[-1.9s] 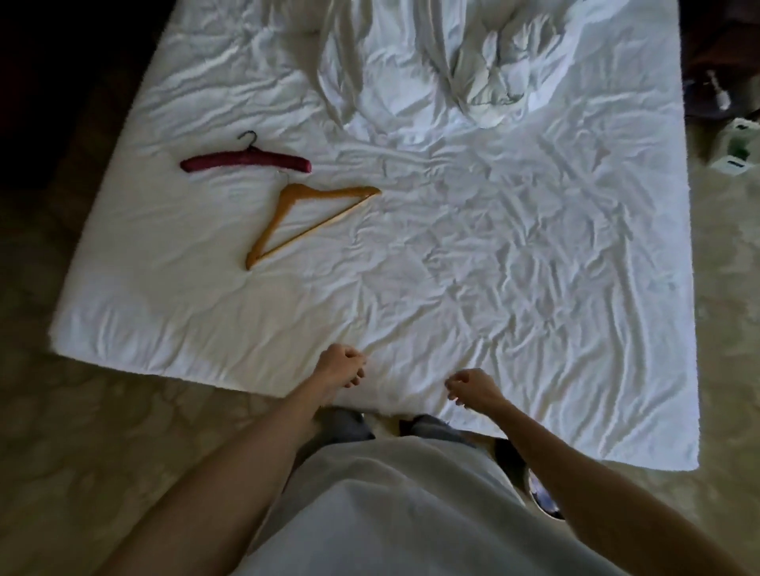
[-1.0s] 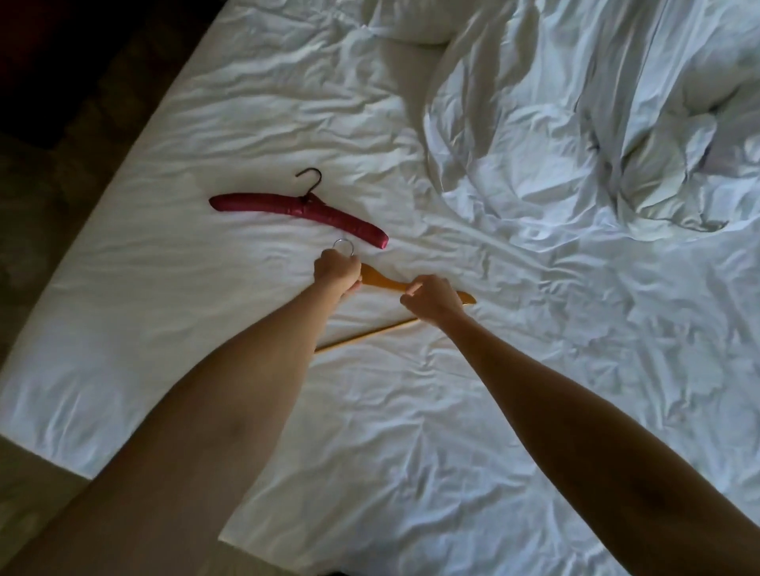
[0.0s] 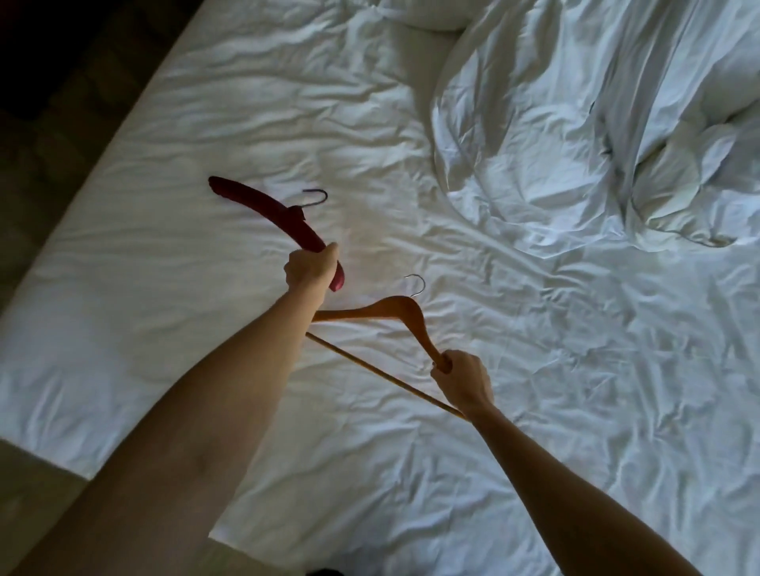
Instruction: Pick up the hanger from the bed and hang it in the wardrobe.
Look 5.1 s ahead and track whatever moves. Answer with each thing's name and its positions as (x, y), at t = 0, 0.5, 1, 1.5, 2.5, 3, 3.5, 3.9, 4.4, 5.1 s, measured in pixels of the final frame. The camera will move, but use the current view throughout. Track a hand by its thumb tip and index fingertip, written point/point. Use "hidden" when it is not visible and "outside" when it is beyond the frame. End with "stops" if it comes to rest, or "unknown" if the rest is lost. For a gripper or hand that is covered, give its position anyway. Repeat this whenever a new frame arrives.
red padded hanger: (283, 219) (262, 409) outside outside hidden hidden hidden hidden hidden hidden
wooden hanger with crossbar: (394, 318) (399, 476) outside outside hidden hidden hidden hidden hidden hidden
left hand: (334, 244)/(319, 259) (295, 437)/(297, 453) outside outside unknown
right hand: (438, 371)/(438, 376) (388, 524)/(398, 529) outside outside unknown

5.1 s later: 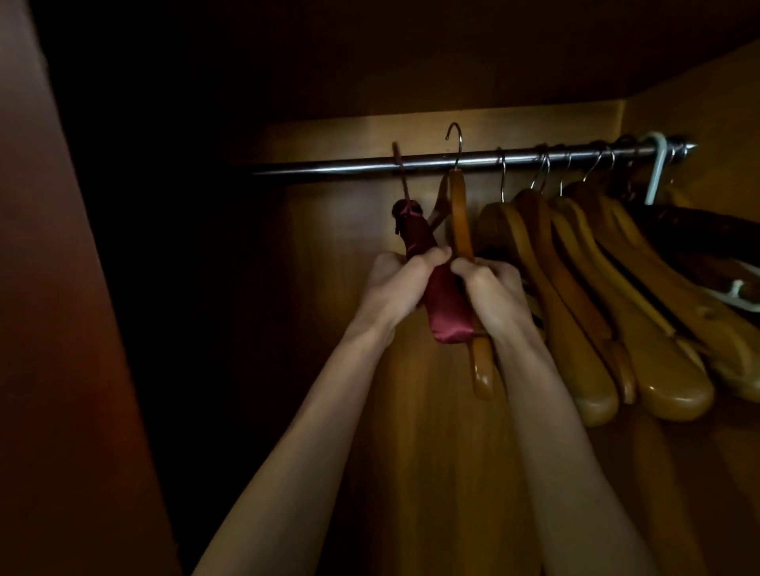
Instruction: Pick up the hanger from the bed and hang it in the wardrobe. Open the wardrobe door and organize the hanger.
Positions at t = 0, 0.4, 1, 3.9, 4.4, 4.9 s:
red padded hanger: (427, 261) (442, 250) (437, 258) (442, 242) (442, 242) hidden
wooden hanger with crossbar: (463, 247) (472, 244) (474, 262) (484, 251) (484, 251) hidden
dark red sliding wardrobe door: (59, 344) (59, 344) (59, 344) hidden hidden outside
left hand: (449, 249)/(445, 270) (465, 230)/(453, 246) (470, 245)/(454, 267) unknown
right hand: (452, 260)/(445, 258) (468, 255)/(454, 265) (475, 271)/(466, 281) unknown

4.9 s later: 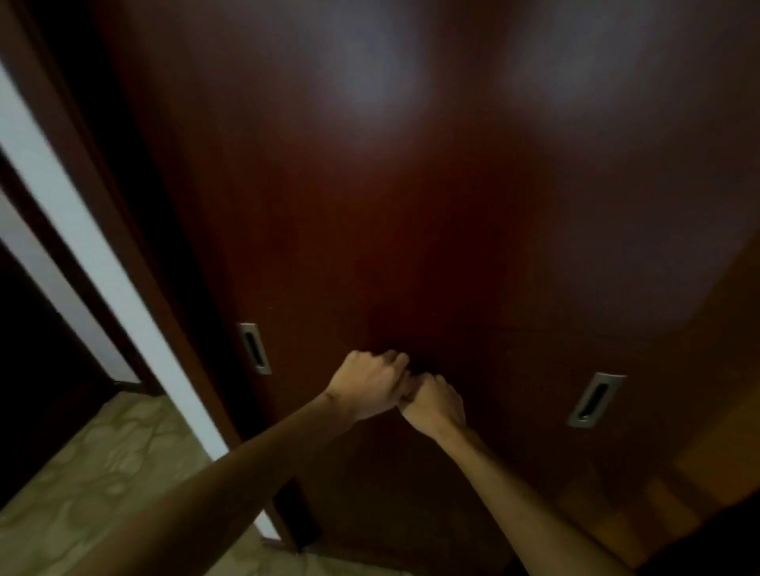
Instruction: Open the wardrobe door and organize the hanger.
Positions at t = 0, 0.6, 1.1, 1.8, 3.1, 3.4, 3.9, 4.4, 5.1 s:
dark red sliding wardrobe door: (427, 261) (384, 270) (367, 261) (375, 266) (566, 290) (621, 302) (691, 303) (731, 312) (588, 292)
dark red sliding wardrobe door: hidden (233, 246) (244, 251) (291, 258) (437, 261) (477, 270) (530, 271) (557, 276) (605, 168)
left hand: (412, 370)/(400, 368) (242, 355)/(236, 357) (256, 337)/(242, 352) (292, 343)/(276, 350) (414, 361)/(397, 356) (439, 367)/(430, 355) (485, 375)/(479, 368) (516, 378)/(517, 371) (496, 324)/(492, 329)
right hand: (399, 392)/(405, 389) (263, 345)/(285, 369) (277, 344)/(292, 366) (313, 347)/(326, 381) (438, 362)/(465, 403) (469, 366)/(496, 405) (509, 372)/(540, 413) (525, 375)/(555, 411) (509, 319)/(508, 334)

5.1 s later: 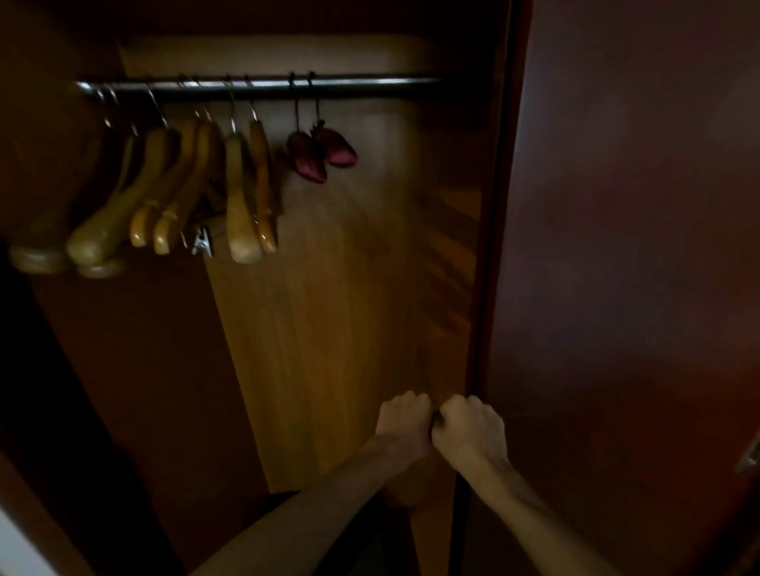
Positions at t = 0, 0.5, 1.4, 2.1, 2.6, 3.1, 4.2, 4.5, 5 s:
pair of red padded hangers: (318, 151) (318, 151) (313, 121) (323, 350) (243, 439) (295, 425) (354, 250) (329, 177) (329, 154)
left hand: (428, 415)/(425, 420) (291, 173)/(289, 175) (326, 112)/(330, 127) (336, 332)/(339, 342) (217, 471)/(239, 463) (250, 408)/(244, 418) (333, 190)/(324, 216) (307, 128)/(306, 145) (307, 116)/(307, 131)
right hand: (439, 411)/(442, 427) (329, 170)/(351, 147) (308, 131)/(322, 123) (327, 366)/(343, 321) unknown

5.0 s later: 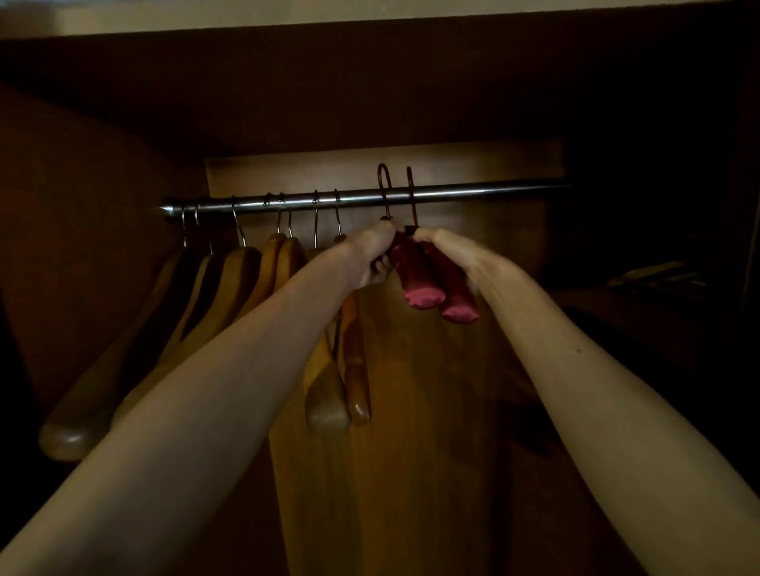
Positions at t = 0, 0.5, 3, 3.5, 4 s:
pair of red padded hangers: (425, 271) (419, 285) (435, 280) stops
pair of pale and orange wooden hangers: (338, 344) (338, 344) outside outside outside
left hand: (401, 231)/(403, 248) (380, 239)/(376, 253) unknown
right hand: (407, 240)/(412, 254) (418, 244)/(441, 253) outside/(418, 525) outside outside

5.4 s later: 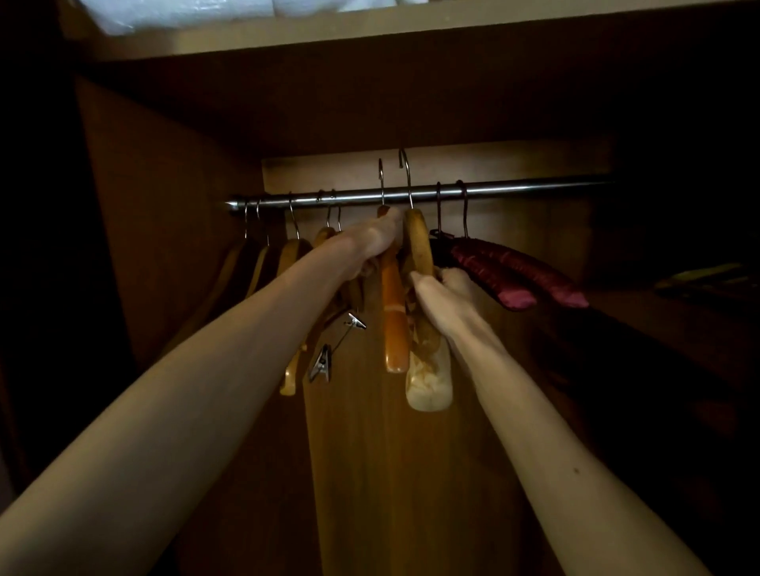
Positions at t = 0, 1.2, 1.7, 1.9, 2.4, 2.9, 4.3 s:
pair of wooden hangers, one with clips: (318, 297) (326, 289) (333, 279) (337, 305) (338, 440) (394, 569) (327, 458)
left hand: (400, 205)/(402, 243) (346, 267)/(316, 264) (345, 272)/(328, 262) (364, 302)/(338, 289) (345, 443)/(330, 430) outside/(355, 538) (325, 320)/(307, 359)
right hand: (412, 273)/(405, 284) (370, 319)/(399, 283) (359, 358)/(361, 316) (337, 401)/(329, 371) (376, 486)/(391, 409) outside (307, 372)/(313, 395)

